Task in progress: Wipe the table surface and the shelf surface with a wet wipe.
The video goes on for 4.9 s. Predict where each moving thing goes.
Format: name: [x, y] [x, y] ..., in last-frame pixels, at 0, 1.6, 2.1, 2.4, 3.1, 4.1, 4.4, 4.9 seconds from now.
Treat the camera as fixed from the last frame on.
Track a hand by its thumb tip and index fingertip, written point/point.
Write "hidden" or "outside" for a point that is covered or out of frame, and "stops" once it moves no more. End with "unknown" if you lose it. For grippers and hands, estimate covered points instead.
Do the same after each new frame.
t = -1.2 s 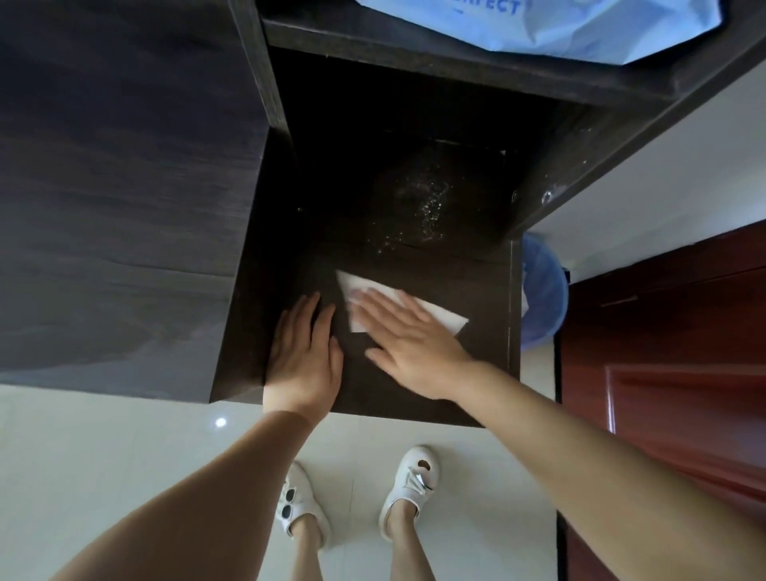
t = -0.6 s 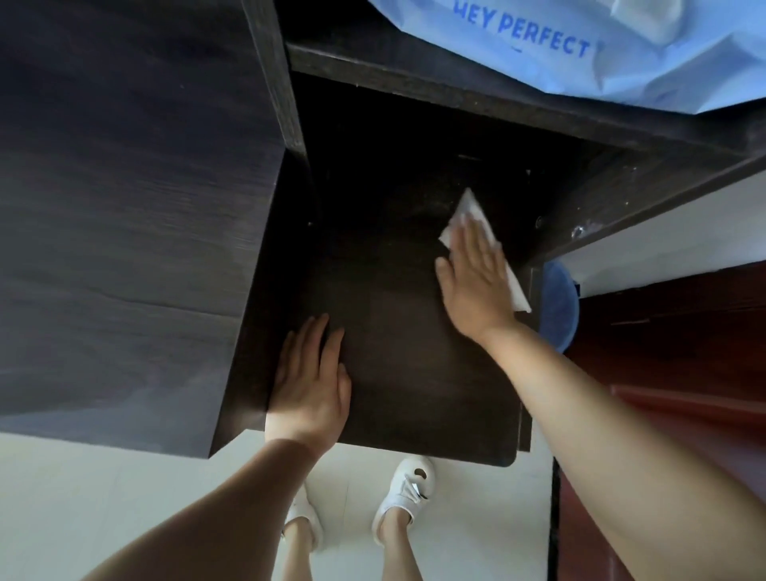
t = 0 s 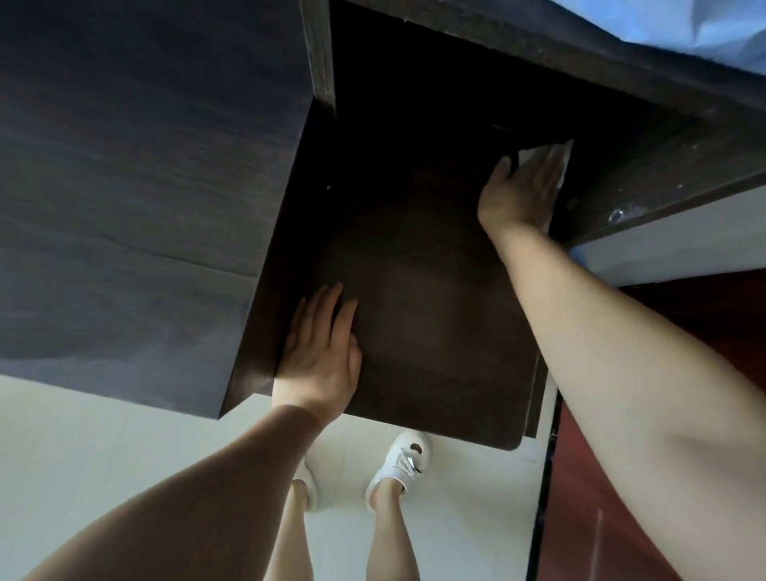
white wet wipe: [546, 177] [387, 183] [507, 196] [402, 220] [523, 265] [362, 272] [330, 371] [263, 385]
left hand: [349, 331]/[345, 298] [349, 333]/[345, 299] [350, 332]/[345, 297] [350, 332]/[345, 297] [350, 334]/[344, 299] [216, 394]/[193, 353] [201, 404]/[194, 353] [194, 398]/[199, 357]
right hand: [512, 160]/[553, 152] [388, 176]/[372, 130] [471, 203]/[496, 165] [382, 258]/[374, 208] [493, 296]/[515, 253] [341, 311]/[335, 259] [312, 415]/[301, 368] [262, 425]/[237, 377]

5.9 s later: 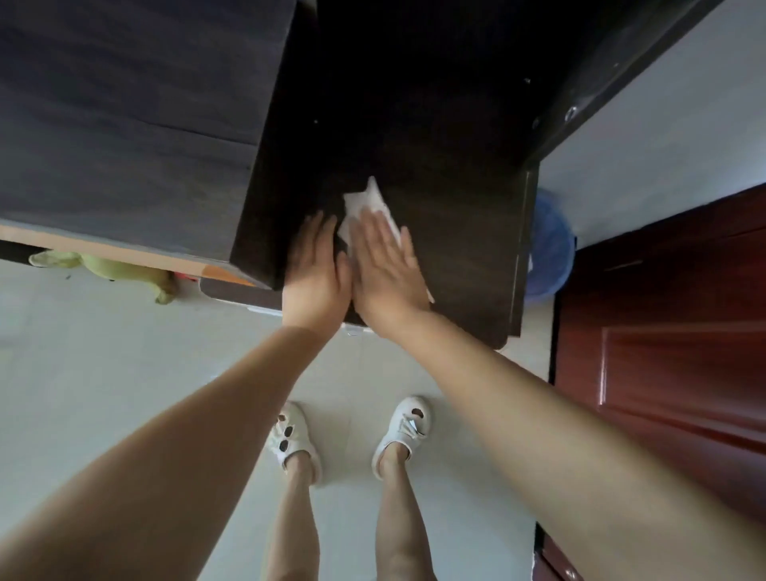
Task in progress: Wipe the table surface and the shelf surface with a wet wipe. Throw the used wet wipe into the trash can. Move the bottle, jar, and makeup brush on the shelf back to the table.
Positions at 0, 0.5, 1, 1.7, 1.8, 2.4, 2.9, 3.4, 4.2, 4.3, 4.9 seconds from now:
white wet wipe: [373, 222] [506, 230] [485, 331] outside outside outside [551, 255] [531, 250] hidden hidden hidden
left hand: [342, 250]/[327, 223] [344, 255]/[333, 232] [349, 258]/[346, 230] outside outside [687, 239]/[666, 213] [519, 286]/[504, 288] [514, 282]/[499, 279] [730, 151]/[709, 43] [708, 127]/outside unknown
right hand: [353, 259]/[362, 215] [474, 266]/[488, 229] [504, 319]/[499, 298] outside outside outside [563, 252]/[555, 252] [547, 237]/[547, 241] outside outside unknown

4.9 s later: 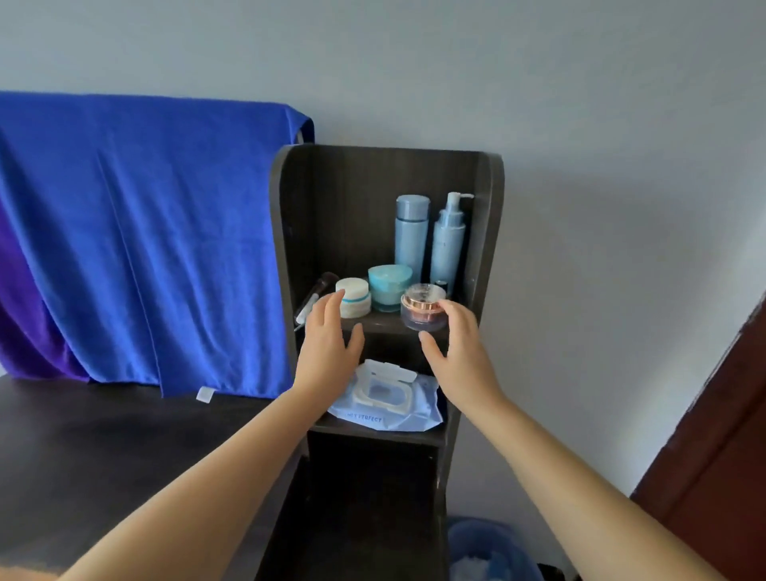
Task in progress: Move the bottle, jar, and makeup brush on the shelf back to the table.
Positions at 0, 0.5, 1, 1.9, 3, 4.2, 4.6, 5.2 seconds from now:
small white-lidded jar: [353, 297] [356, 295] [267, 379] [226, 416] [219, 408] stops
clear jar with rose-gold lid: [424, 307] [421, 306] [344, 371] [270, 420] stops
teal cream jar: [390, 287] [390, 287] [390, 287] hidden [392, 281] [181, 427] [173, 422] [173, 422]
small square bottle with black cap: [440, 289] [440, 289] [440, 289] hidden [435, 293] [225, 438] stops
green-handled makeup brush: [320, 312] [320, 312] [320, 312] [320, 312] [320, 312] [320, 312] [320, 312] [354, 319]
left hand: [358, 323]/[344, 287] [365, 304]/[346, 275] [279, 393]/[265, 356] [228, 426]/[222, 399] [407, 294]/[384, 258] [188, 443]/[185, 406] [186, 411]/[180, 375] [322, 290]/[336, 279]
right hand: [423, 334]/[438, 299] [403, 318]/[437, 290] [322, 392]/[355, 346] [250, 431]/[289, 400] [424, 298]/[445, 290] [214, 446]/[229, 434] [214, 422]/[234, 404] [352, 277]/[362, 271]

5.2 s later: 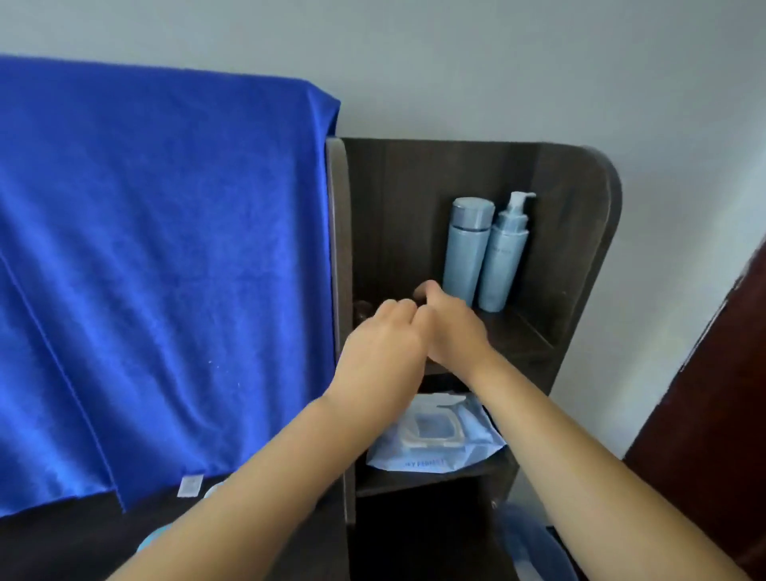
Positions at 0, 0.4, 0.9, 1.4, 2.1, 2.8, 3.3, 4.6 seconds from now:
white-handled makeup brush: [363, 313] [374, 329] [389, 352] [77, 536] outside hidden hidden outside
green-handled makeup brush: [409, 357] [419, 353] [450, 351] [169, 531] outside hidden hidden outside
tall blue capped bottle: [467, 249] [467, 249] [467, 249] [467, 249] [467, 249] [467, 249] [465, 248] outside
blue pump bottle: [504, 255] [504, 255] [504, 255] [504, 255] [504, 255] [504, 255] [503, 249] [73, 513]
left hand: [405, 337]/[420, 320] [376, 330]/[374, 330] [388, 360]/[385, 355] [91, 525]/[90, 519] [63, 575]/[49, 567] [346, 401]/[353, 372] [479, 269]/[446, 239] outside
right hand: [411, 307]/[415, 297] [413, 321]/[422, 305] [440, 320]/[441, 315] [130, 495]/[134, 493] [93, 549]/[123, 514] [391, 358]/[393, 339] [491, 274]/[516, 252] [16, 578]/[60, 524]

